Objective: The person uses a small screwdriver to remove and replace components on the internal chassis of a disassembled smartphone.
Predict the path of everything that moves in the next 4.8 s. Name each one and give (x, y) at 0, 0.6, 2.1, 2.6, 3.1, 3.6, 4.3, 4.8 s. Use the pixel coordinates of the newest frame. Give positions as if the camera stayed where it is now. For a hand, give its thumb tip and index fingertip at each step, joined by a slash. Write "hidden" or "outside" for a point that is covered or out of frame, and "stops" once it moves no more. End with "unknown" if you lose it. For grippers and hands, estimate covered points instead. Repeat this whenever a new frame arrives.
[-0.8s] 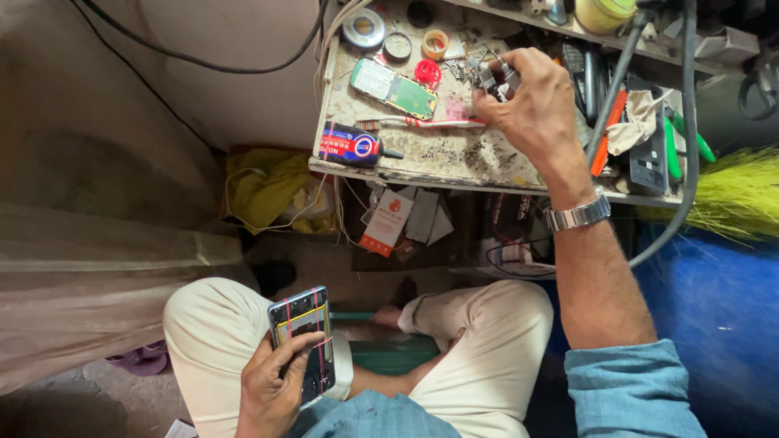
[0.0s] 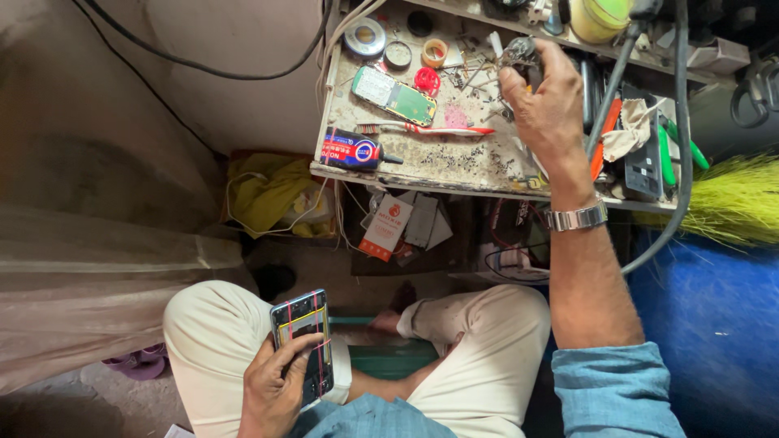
disassembled smartphone chassis: (303, 347) (298, 344) (295, 347) (322, 344) (327, 348) (357, 344) (351, 321) (367, 122)
magnet clump with metal bits: (521, 61) (508, 149) (494, 100) (473, 93) stops
small silver screwdriver: hidden hidden hidden (520, 99) (460, 153) (447, 161) stops
left hand: (309, 351)/(318, 337) (303, 349)/(312, 334) (300, 350)/(309, 336) (321, 345)/(330, 330) (326, 344)/(335, 329) (350, 353)/(360, 342) (350, 314)/(317, 242) (367, 101)/(348, 32)
right hand: (497, 70)/(518, 56) (503, 164)/(502, 128) (493, 116)/(491, 79) (490, 115)/(502, 96) (465, 160)/(471, 137) (396, 317)/(385, 297) (624, 200)/(643, 174) (650, 215)/(662, 187)

